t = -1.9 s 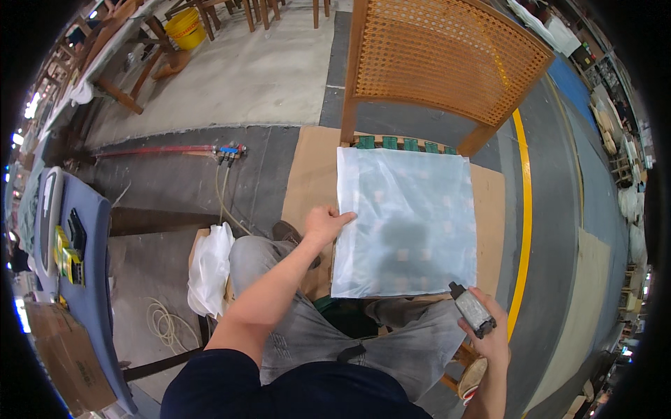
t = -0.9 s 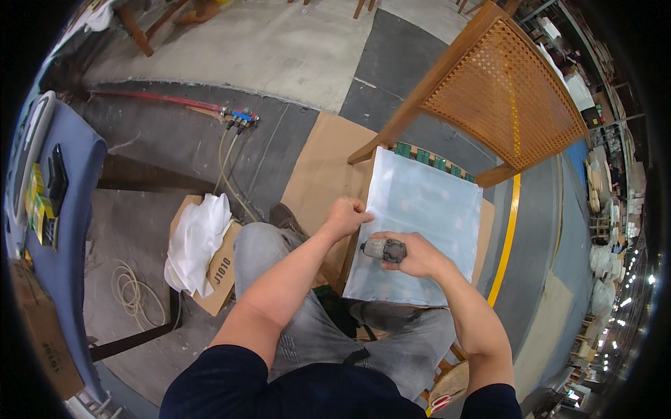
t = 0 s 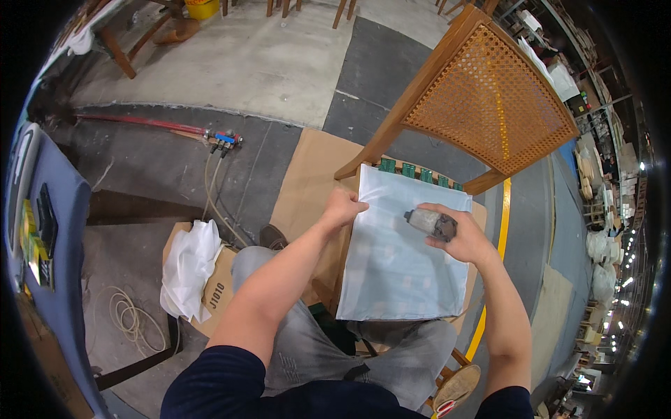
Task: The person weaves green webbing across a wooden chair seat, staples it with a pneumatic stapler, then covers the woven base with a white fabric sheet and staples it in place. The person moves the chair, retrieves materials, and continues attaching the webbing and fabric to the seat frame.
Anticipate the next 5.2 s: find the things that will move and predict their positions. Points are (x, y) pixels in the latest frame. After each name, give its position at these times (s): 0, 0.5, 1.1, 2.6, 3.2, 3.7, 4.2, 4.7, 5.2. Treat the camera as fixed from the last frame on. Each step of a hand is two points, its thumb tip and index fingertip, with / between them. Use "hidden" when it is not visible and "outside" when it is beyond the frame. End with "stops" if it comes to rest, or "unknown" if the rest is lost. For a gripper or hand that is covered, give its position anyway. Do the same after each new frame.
pneumatic stapler: (432, 223) (375, 221) (415, 202) (410, 159) (388, 164) (397, 174) (533, 380) (470, 393) (468, 390)
left hand: (368, 206)/(359, 212) (365, 205)/(355, 210) (370, 182)/(360, 185) (359, 175)/(353, 177) (361, 168)/(355, 163) (341, 161)/(347, 166) (393, 253)/(404, 233) (360, 286)/(371, 262) (348, 286)/(349, 258)
right hand: (427, 245)/(419, 210) (378, 243)/(367, 217) (408, 226)/(403, 195) (403, 182)/(413, 169) (383, 188)/(388, 176) (393, 196)/(398, 169) (537, 366)/(530, 368) (476, 382)/(470, 379) (471, 383)/(474, 384)

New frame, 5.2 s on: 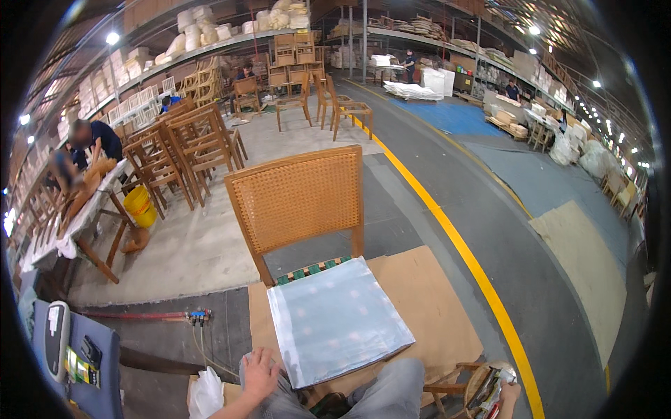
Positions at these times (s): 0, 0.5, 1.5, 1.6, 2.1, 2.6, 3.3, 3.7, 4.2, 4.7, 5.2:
cane-back chair with white fabric seat: (318, 281) (319, 274) (361, 143) (375, 132) (423, 85) (411, 76) (399, 67) (386, 66) (376, 63) (359, 64) (341, 56)
left hand: (278, 363)/(270, 346) (266, 156)/(263, 154) (182, 123)/(193, 147) (222, 122)/(230, 144) (342, 76)/(343, 89) (356, 81)/(359, 90) (360, 69)/(361, 75) (351, 72)/(352, 77) (346, 65)/(347, 69) (333, 67)/(334, 71) (327, 45)/(324, 47)
right hand: (503, 377)/(510, 375) (386, 347)/(360, 349) (480, 157)/(457, 166) (488, 151)/(470, 160) (514, 134)/(504, 148) (479, 101)/(476, 111) (448, 86)/(446, 92) (429, 78)/(428, 84) (410, 73)/(409, 77) (384, 69)/(381, 73) (365, 67)/(361, 69)

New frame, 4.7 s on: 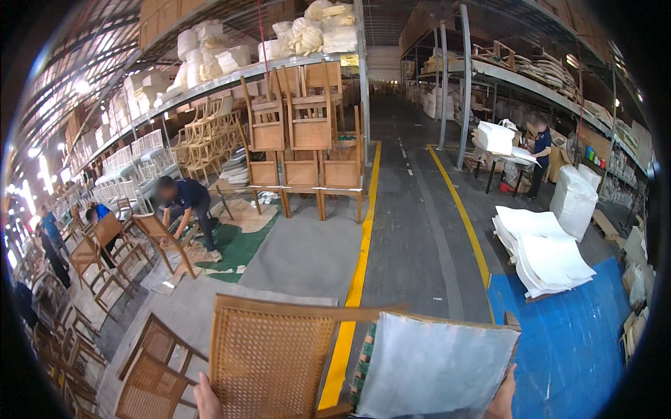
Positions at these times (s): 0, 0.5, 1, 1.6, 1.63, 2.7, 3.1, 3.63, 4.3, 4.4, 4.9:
cane-back chair with white fabric seat: (372, 365) (352, 187) (317, 182) (324, 182) (324, 183) (322, 190) (318, 192) (315, 192) (310, 172) stops
left hand: (189, 375)/(202, 384) (222, 170)/(221, 175) (264, 137)/(256, 149) (304, 145)/(298, 150) (306, 147)/(299, 152) (298, 208)/(296, 210) (284, 224)/(283, 232) (283, 230)/(283, 240) (305, 234)/(302, 243) (307, 238)/(307, 247) (395, 257)/(397, 260)
right hand: (506, 364)/(488, 360) (447, 250)/(431, 246) (361, 257)/(352, 255) (342, 245)/(335, 248) (341, 246)/(334, 249) (335, 239)/(336, 249) (340, 239)/(340, 248) (340, 238)/(342, 248) (342, 228)/(346, 235) (345, 222)/(349, 227) (314, 210)/(317, 216)

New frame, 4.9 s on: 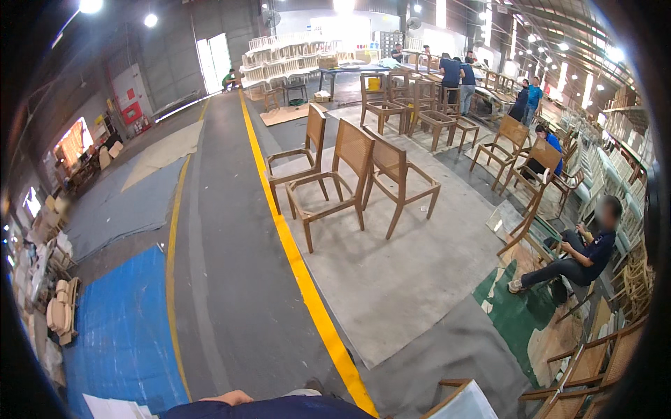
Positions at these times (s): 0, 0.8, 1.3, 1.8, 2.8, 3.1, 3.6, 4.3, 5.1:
cane-back chair with open seat frame: (398, 178) (398, 178) (398, 178) (412, 171) (408, 119) (379, 109) (346, 100) (322, 87) (304, 88)
left hand: (264, 399)/(263, 400) (244, 280)/(243, 289) (270, 198)/(272, 203) (360, 139)/(362, 141) (351, 105)/(349, 108) (331, 101)/(329, 103) (310, 121)/(312, 125) (274, 96)/(274, 98) (254, 88)/(254, 88)
right hand: outside (393, 245)/(401, 250) (385, 143)/(385, 129) (414, 122)/(413, 114) (399, 75)/(396, 71) (376, 70)/(373, 65) (340, 63)/(338, 61) (312, 59)/(312, 57) (301, 66)/(299, 64)

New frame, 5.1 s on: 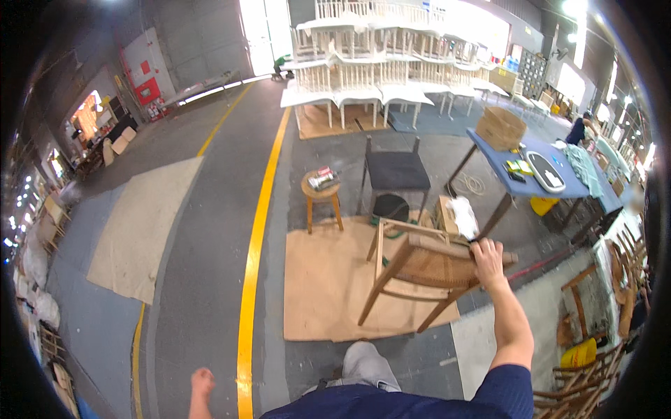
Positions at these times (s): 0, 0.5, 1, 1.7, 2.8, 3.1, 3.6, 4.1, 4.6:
cane-back chair with open seat frame: (430, 267) (430, 262) (425, 278) (441, 256) (425, 295) (422, 298) (423, 294) (419, 284) (424, 275)
left hand: (213, 368)/(216, 369) (279, 305)/(281, 306) (294, 218)/(292, 223) (365, 170)/(357, 166) (424, 195)/(422, 197) (439, 245)/(444, 244) (439, 247)/(442, 246) (432, 244)/(434, 249) (433, 245)/(438, 249)
right hand: (476, 258)/(473, 247) (482, 281)/(488, 260) (458, 312)/(457, 323) (438, 285)/(443, 292) (378, 230)/(368, 236) (377, 250)/(369, 254) (374, 252)/(364, 257) (362, 252)/(352, 257) (393, 212)/(390, 215)

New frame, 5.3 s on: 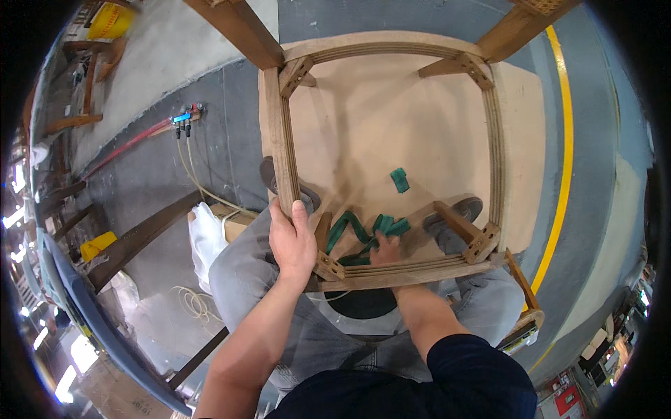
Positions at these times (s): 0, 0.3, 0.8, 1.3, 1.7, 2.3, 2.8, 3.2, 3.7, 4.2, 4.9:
cane-back chair with open seat frame: (383, 47) (384, 45) (380, 42) (401, 55) stops
long green webbing strap: (369, 228) (366, 227) (377, 242) (414, 332) (433, 362) (379, 403) (345, 382) (389, 368) (352, 372) (344, 345) (348, 358)
left hand: (297, 201)/(285, 196) (293, 205)/(284, 203) (298, 205)/(285, 204) (311, 202)/(289, 184) (400, 361)/(404, 342) (392, 392)/(404, 385) (344, 390)/(364, 380) (357, 408)/(374, 405) (328, 361)/(365, 363) (341, 333)/(349, 329) (342, 313)/(345, 308)
right hand: (372, 247)/(375, 229) (378, 220)/(397, 203) (408, 244)/(417, 228) (452, 324)/(454, 295) (506, 327)/(506, 310) (399, 358)/(393, 348) (384, 324)/(375, 310) (428, 282)/(423, 274) (366, 335)/(356, 327) (363, 328)/(360, 317) (361, 327)/(359, 322)

